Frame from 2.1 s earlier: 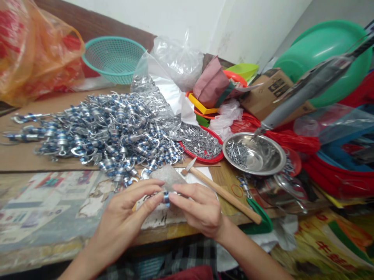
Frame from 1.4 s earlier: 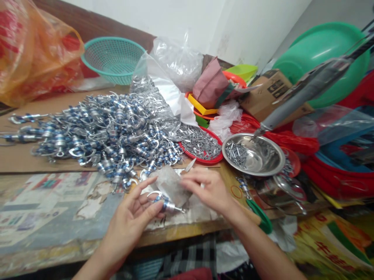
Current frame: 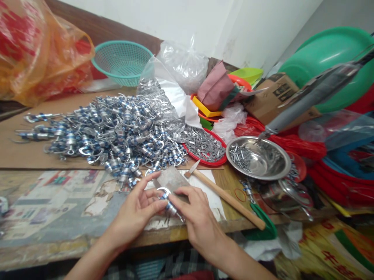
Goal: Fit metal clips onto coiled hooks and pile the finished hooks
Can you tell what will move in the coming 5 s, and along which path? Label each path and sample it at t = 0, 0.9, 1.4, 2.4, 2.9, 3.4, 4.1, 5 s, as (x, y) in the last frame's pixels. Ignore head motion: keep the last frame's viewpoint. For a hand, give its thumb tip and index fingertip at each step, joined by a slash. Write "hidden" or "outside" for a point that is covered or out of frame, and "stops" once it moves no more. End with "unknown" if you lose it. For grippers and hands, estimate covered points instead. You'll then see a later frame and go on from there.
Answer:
silver and blue coiled hook: (170, 205) (171, 203) (172, 204) (175, 199) (178, 200) (173, 203) (169, 201) (169, 202)
wooden-handled hammer: (224, 195) (220, 195) (212, 184) (220, 189) stops
left hand: (170, 198)/(162, 174) (171, 198)/(160, 174) (165, 199)/(168, 198) (171, 201)/(171, 185) (171, 200)/(174, 199) (171, 199)/(171, 199) (169, 195)/(162, 177) (166, 198)/(159, 178)
right hand: (188, 203)/(171, 191) (212, 203)/(195, 186) (202, 167)/(198, 166) (184, 182)/(180, 181) (179, 207)/(181, 193) (185, 208)/(172, 206) (203, 154)/(199, 150) (178, 179)/(173, 179)

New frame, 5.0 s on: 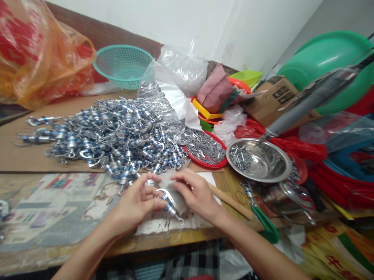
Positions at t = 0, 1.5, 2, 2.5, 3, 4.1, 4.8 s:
silver and blue coiled hook: (169, 205) (175, 201) (176, 202) (171, 201) (174, 204) (170, 208) (169, 205)
left hand: (167, 202)/(160, 181) (170, 199)/(171, 200) (171, 202)/(174, 201) (171, 203)/(172, 189) (171, 204)/(172, 205) (173, 207)/(165, 183) (170, 209)/(163, 182)
right hand: (179, 182)/(174, 182) (206, 155)/(203, 151) (208, 152)/(205, 149) (176, 197)/(168, 198) (180, 216)/(176, 200) (199, 155)/(195, 151) (172, 199)/(169, 204)

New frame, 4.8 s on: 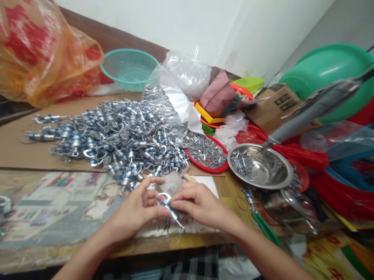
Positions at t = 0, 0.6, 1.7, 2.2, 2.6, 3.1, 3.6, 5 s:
silver and blue coiled hook: (169, 208) (171, 209) hidden outside outside hidden hidden hidden
silver and blue coiled hook: hidden hidden hidden hidden (100, 138) (170, 203) (168, 204) (170, 207)
wooden-handled hammer: (210, 194) (211, 197) (219, 194) stops
right hand: (172, 202)/(169, 206) (202, 188)/(200, 182) (212, 189)/(209, 181) (207, 159)/(205, 156) (202, 154)/(200, 151) (194, 168)/(195, 157) (174, 206)/(177, 187) (176, 207)/(173, 208)

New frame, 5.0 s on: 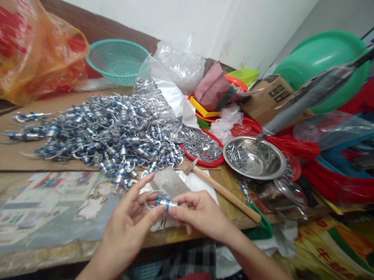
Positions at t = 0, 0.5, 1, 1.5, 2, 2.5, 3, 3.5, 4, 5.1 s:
wooden-handled hammer: (223, 193) (223, 193) (223, 193) (223, 193) (223, 193) (223, 193) (220, 185) (208, 203) (210, 189) (210, 189)
left hand: (164, 203)/(152, 176) (167, 203)/(157, 173) (165, 203)/(158, 171) (164, 205)/(160, 172) (165, 206)/(161, 172) (165, 207)/(161, 172) (165, 206)/(161, 171) (166, 205)/(163, 173) (163, 197)/(165, 197) (163, 196)/(168, 187)
right hand: (171, 202)/(168, 203) (199, 148)/(199, 148) (191, 157)/(188, 154) (183, 201)/(174, 205) (166, 197)/(161, 199) (188, 176)/(184, 172) (211, 195)/(205, 176) (200, 200)/(188, 182) (198, 153)/(195, 149) (175, 192)/(165, 188)

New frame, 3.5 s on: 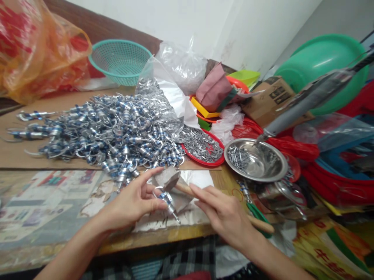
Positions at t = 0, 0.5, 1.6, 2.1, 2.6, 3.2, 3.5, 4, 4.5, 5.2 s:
silver and blue coiled hook: (167, 201) (170, 197) (173, 196) (169, 192) (169, 190) (167, 195) (166, 200) stops
wooden-handled hammer: (210, 201) (214, 189) stops
left hand: (170, 203)/(166, 171) (166, 195)/(168, 195) (167, 194)/(171, 185) (165, 187)/(166, 194) (164, 188)/(168, 193) (169, 193)/(163, 178) (170, 195)/(161, 177) (166, 194)/(158, 177) stops
right hand: (202, 198)/(191, 181) (200, 153)/(197, 149) (178, 190)/(169, 186) (179, 202)/(169, 199) (179, 207)/(171, 200) (180, 184)/(176, 184) (201, 154)/(196, 152) (200, 155)/(195, 152) (203, 157)/(198, 153) (198, 155)/(196, 152)

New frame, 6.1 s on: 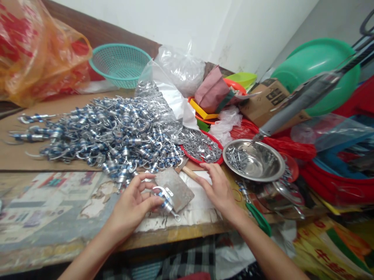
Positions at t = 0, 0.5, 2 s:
right hand: (197, 179)/(195, 171) (172, 187)/(175, 167) (200, 184)/(199, 181)

